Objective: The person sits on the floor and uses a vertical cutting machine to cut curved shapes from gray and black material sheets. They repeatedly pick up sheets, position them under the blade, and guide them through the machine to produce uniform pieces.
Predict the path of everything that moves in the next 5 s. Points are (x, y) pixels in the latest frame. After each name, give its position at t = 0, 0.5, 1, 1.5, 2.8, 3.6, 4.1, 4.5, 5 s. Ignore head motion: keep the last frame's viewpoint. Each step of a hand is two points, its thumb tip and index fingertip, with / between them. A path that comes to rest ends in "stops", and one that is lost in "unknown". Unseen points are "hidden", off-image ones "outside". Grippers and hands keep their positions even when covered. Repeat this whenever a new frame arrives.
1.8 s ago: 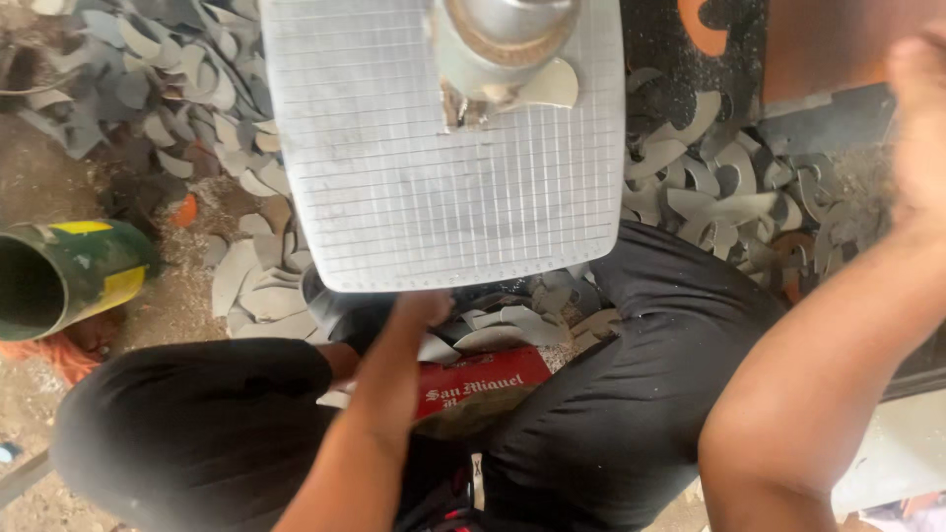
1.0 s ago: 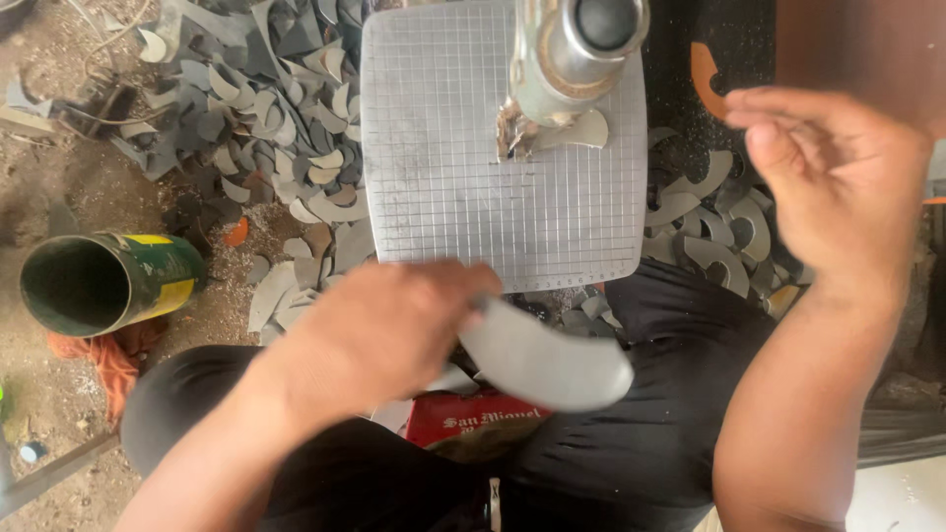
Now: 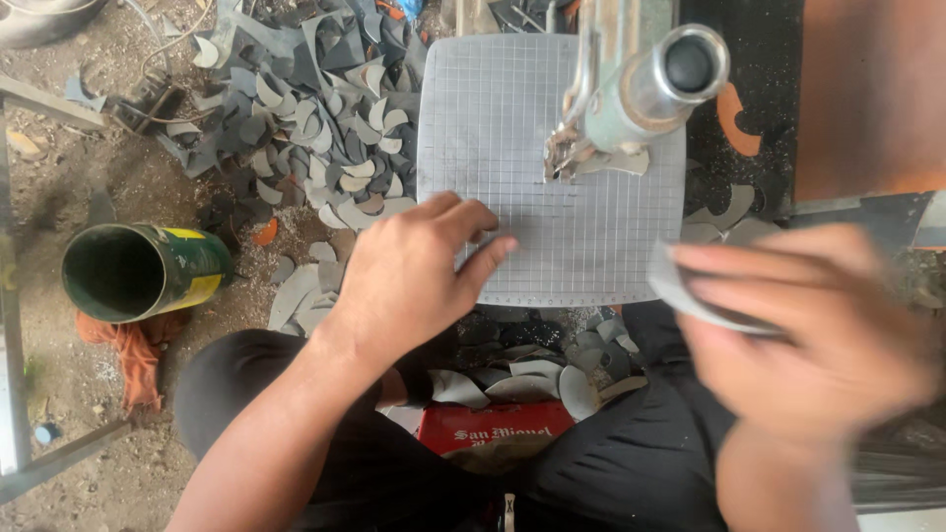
gray curved sheet piece: (709, 296) (566, 244) (541, 197) (540, 196) (554, 187) (537, 201) (543, 186) (545, 156) (538, 129)
left hand: (504, 249)/(486, 226) (506, 292)/(511, 224) (494, 227)/(487, 175) (493, 221)/(487, 172) (544, 225)/(514, 193) (498, 306)/(501, 240) (530, 285)/(516, 220) (571, 277)/(538, 211) (593, 273)/(550, 191)
right hand: (658, 273)/(685, 268) (627, 285)/(621, 243) (605, 227)/(587, 194) (602, 223)/(584, 195) (645, 125)/(633, 116) (570, 225)/(588, 182) (576, 199)/(580, 158) (584, 175)/(579, 157) (587, 169)/(582, 158)

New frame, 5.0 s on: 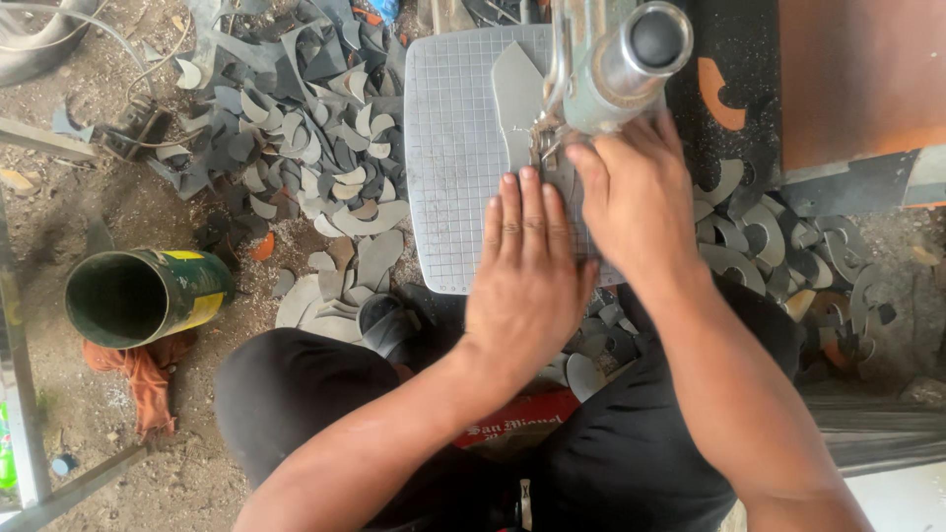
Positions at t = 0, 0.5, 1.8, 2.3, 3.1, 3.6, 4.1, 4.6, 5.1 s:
gray curved sheet piece: (525, 126) (532, 135) (507, 109) (504, 99) (502, 88) (529, 60) hidden hidden hidden
small gray crescent offcut: hidden hidden hidden hidden (513, 125) (481, 127) hidden hidden hidden
left hand: (589, 261)/(541, 185) (543, 279)/(512, 178) (576, 253)/(512, 160) (581, 239)/(512, 150) (578, 232)/(506, 139) (510, 223)/(445, 121) (487, 340)/(478, 333) (526, 363)/(524, 349) (482, 381)/(478, 379)
right hand: (575, 161)/(570, 151) (528, 240)/(562, 205) (579, 196)/(571, 153) (590, 176)/(573, 149) (586, 165)/(570, 155) (659, 152)/(641, 117) (705, 201)/(733, 169) (722, 189)/(741, 156) (691, 185)/(708, 153)

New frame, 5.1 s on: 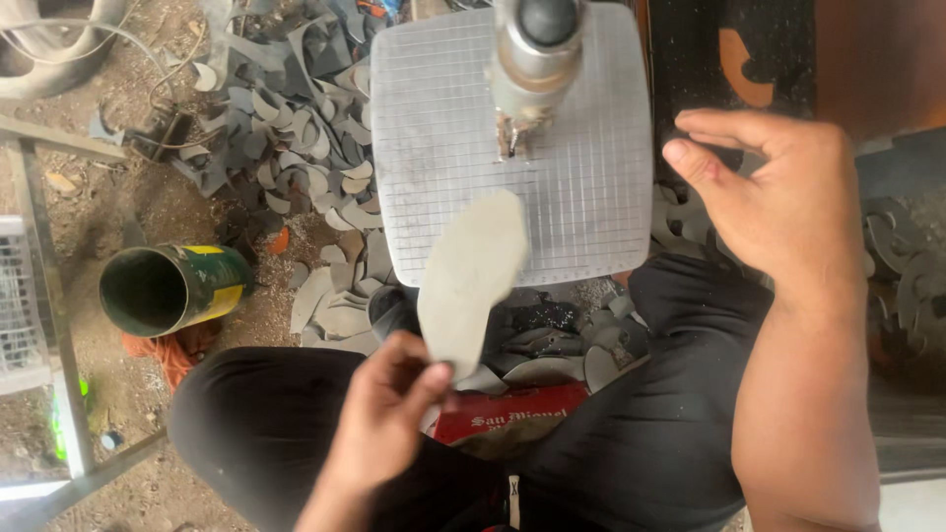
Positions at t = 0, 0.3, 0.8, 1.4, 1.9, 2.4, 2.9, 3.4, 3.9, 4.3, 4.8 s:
light gray wavy sheet piece: (470, 281) (497, 253) (499, 197) (486, 165) (498, 164) (508, 164) (519, 161) (527, 153) (490, 171) (502, 158) (507, 137)
left hand: (458, 359)/(457, 358) (533, 377)/(520, 331) (468, 241)/(459, 176) (460, 199)/(453, 133) (466, 197)/(454, 134) (493, 205)/(460, 161) (519, 198)/(477, 168) (532, 188)/(489, 159) (469, 258)/(456, 187) (490, 232)/(478, 171) (511, 219)/(488, 167)
right hand: (668, 147)/(688, 111) (598, 240)/(602, 188) (555, 247)/(548, 184) (559, 209)/(537, 155) (574, 192)/(541, 150) (590, 145)/(567, 116) (605, 80)/(609, 65) (614, 38)/(616, 25) (539, 192)/(546, 149) (546, 170)/(545, 134) (550, 141)/(545, 132)

